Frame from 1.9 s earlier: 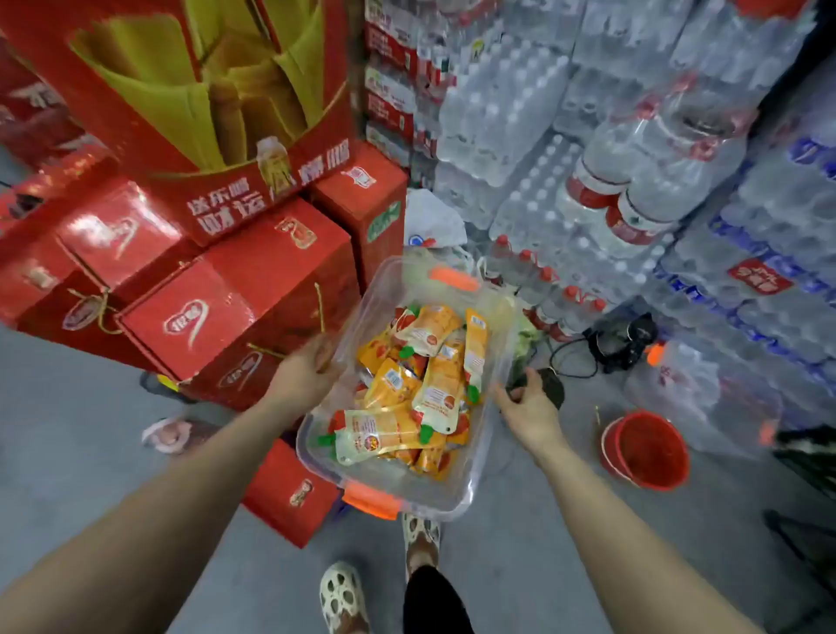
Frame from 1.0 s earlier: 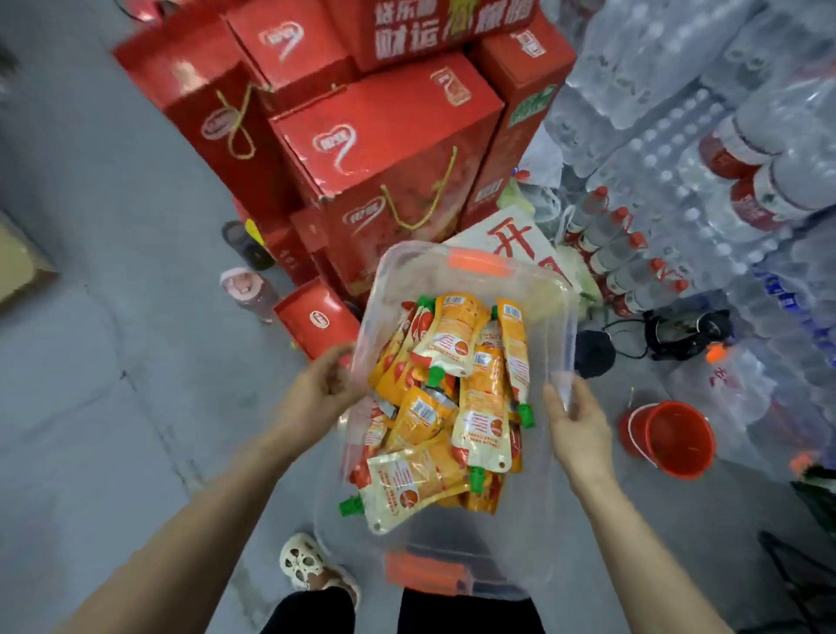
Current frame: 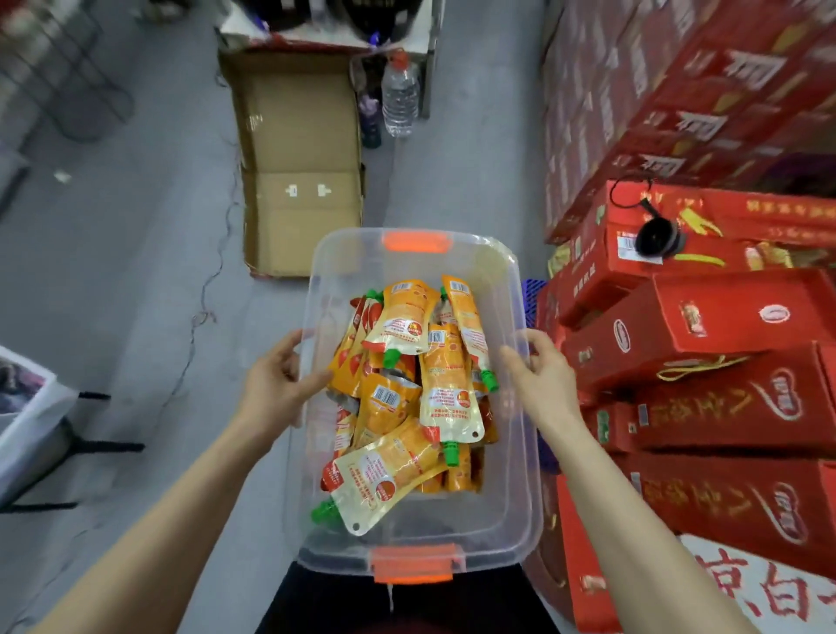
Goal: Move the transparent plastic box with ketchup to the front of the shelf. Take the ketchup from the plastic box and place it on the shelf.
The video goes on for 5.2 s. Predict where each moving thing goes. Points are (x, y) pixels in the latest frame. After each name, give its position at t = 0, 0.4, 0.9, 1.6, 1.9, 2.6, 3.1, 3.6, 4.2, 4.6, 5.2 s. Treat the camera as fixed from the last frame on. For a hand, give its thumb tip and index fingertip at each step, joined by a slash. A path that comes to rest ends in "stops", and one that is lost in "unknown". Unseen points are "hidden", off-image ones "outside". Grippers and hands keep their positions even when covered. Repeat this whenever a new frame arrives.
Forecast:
transparent plastic box with orange latches: (415, 403) (441, 182) outside outside outside outside outside outside stops
ketchup pouch with green cap: (404, 318) (404, 318) (404, 318) (404, 318) (404, 318) (404, 318) (404, 318) (404, 318) outside outside outside
ketchup pouch with green cap: (468, 327) (468, 327) (468, 327) (468, 327) (468, 327) (468, 327) (468, 327) (468, 327) outside outside outside
left hand: (333, 368)/(316, 331) (380, 126)/(363, 103) outside outside outside outside outside outside outside outside outside
right hand: (502, 349)/(513, 337) (513, 138)/(528, 132) outside outside outside outside outside outside outside outside outside

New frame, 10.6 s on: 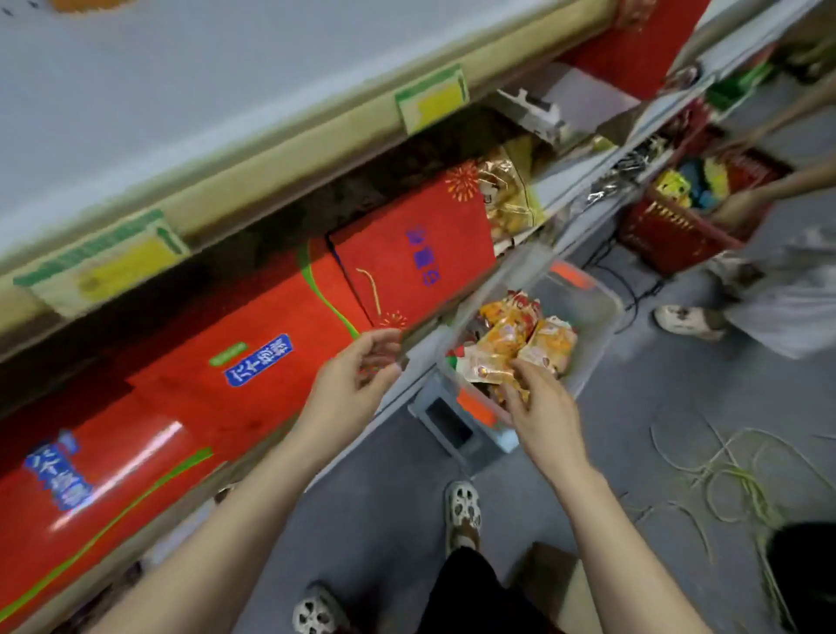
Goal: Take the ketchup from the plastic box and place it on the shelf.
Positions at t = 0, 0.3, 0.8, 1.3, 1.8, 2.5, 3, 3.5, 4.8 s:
ketchup pouch with green cap: (542, 350) (542, 350) (546, 331) (536, 324) (543, 321) (534, 332) (472, 329) (24, 403) outside
ketchup pouch with green cap: (486, 367) (486, 367) (501, 374) (508, 344) (505, 362) (500, 357) (391, 381) outside hidden
left hand: (400, 370)/(405, 336) (485, 360)/(486, 332) (500, 346)/(490, 319) (519, 356)/(526, 347) (522, 372)/(475, 338) (511, 352)/(501, 336) (392, 375)/(389, 363) outside unknown
right hand: (505, 383)/(507, 361) (565, 352)/(558, 330) (547, 334)/(552, 322) (542, 321)/(540, 322) (538, 334)/(540, 310) (523, 329)/(541, 319) (460, 316)/(459, 311) (10, 352)/outside outside

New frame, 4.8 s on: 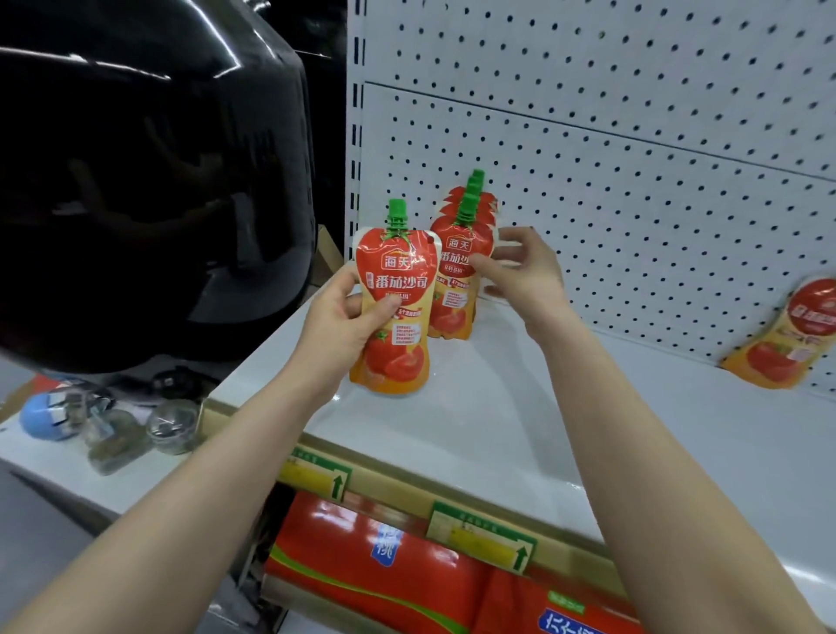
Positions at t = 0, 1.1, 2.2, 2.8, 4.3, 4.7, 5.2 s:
ketchup pouch with green cap: (456, 277) (455, 244) stops
ketchup pouch with green cap: (395, 310) (446, 297) (452, 289) stops
left hand: (402, 296)/(392, 276) (425, 343)/(420, 310) outside outside outside outside outside
right hand: (475, 252)/(492, 240) (469, 254)/(470, 246) outside outside outside outside outside

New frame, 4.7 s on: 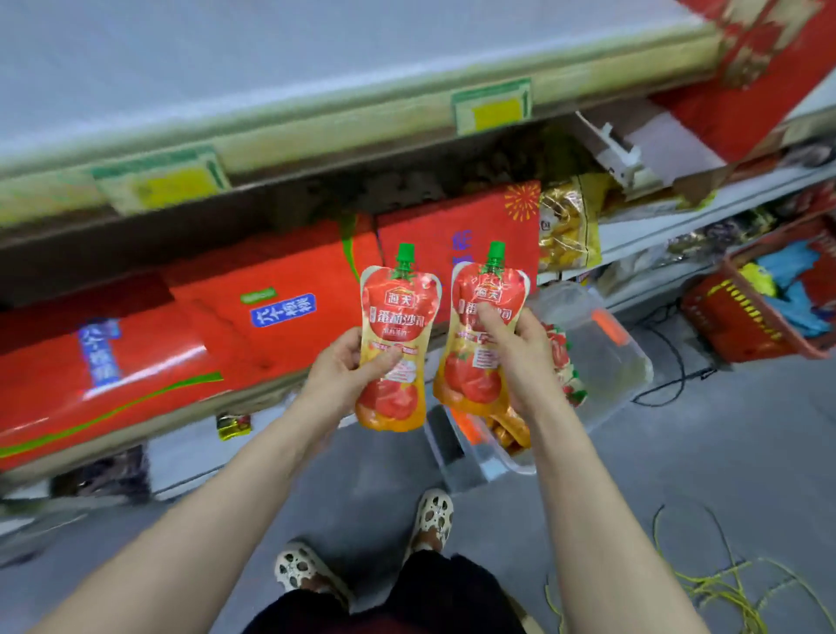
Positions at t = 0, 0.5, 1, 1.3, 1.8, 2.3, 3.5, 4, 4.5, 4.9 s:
ketchup pouch with green cap: (481, 337) (4, 238) outside outside outside outside outside outside hidden hidden
ketchup pouch with green cap: (396, 348) outside outside outside outside outside outside outside stops
left hand: (405, 358)/(398, 337) outside outside outside outside outside outside outside outside (398, 342)/(411, 320)
right hand: (477, 308)/(473, 308) (29, 182)/(30, 168) outside outside outside outside outside outside (214, 167)/(222, 156) (495, 407)/(500, 390)

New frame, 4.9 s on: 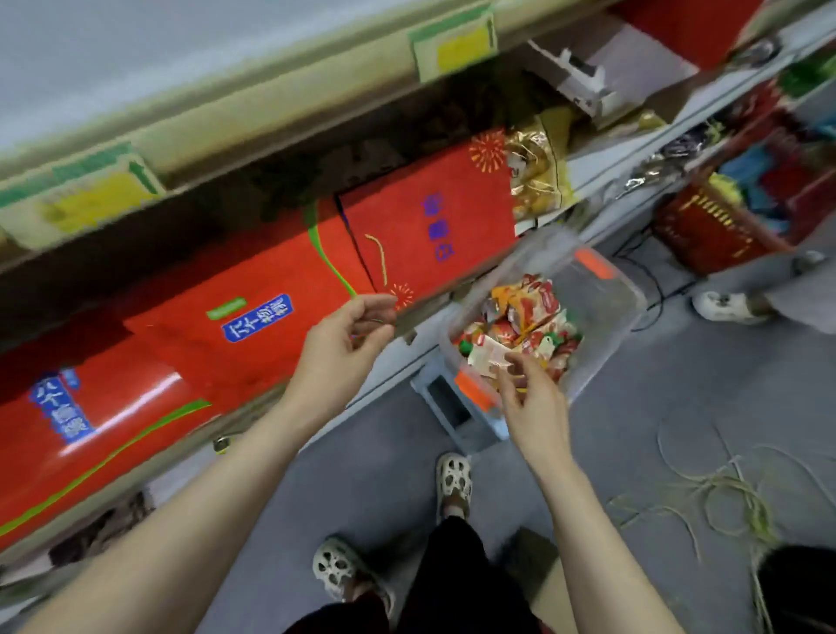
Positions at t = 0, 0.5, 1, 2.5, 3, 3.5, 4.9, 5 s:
ketchup pouch with green cap: (529, 310) (540, 298) (539, 300) (501, 309) (171, 386) outside hidden hidden
ketchup pouch with green cap: (507, 298) (535, 271) (522, 278) (425, 322) outside hidden outside outside
left hand: (390, 330)/(400, 303) (525, 306)/(527, 281) (510, 321)/(519, 284) (427, 322)/(417, 309) (5, 446)/(5, 415) unknown
right hand: (505, 372)/(505, 354) (565, 300)/(565, 293) (549, 287)/(558, 293) (501, 274)/(494, 275) (144, 347)/(151, 337) unknown

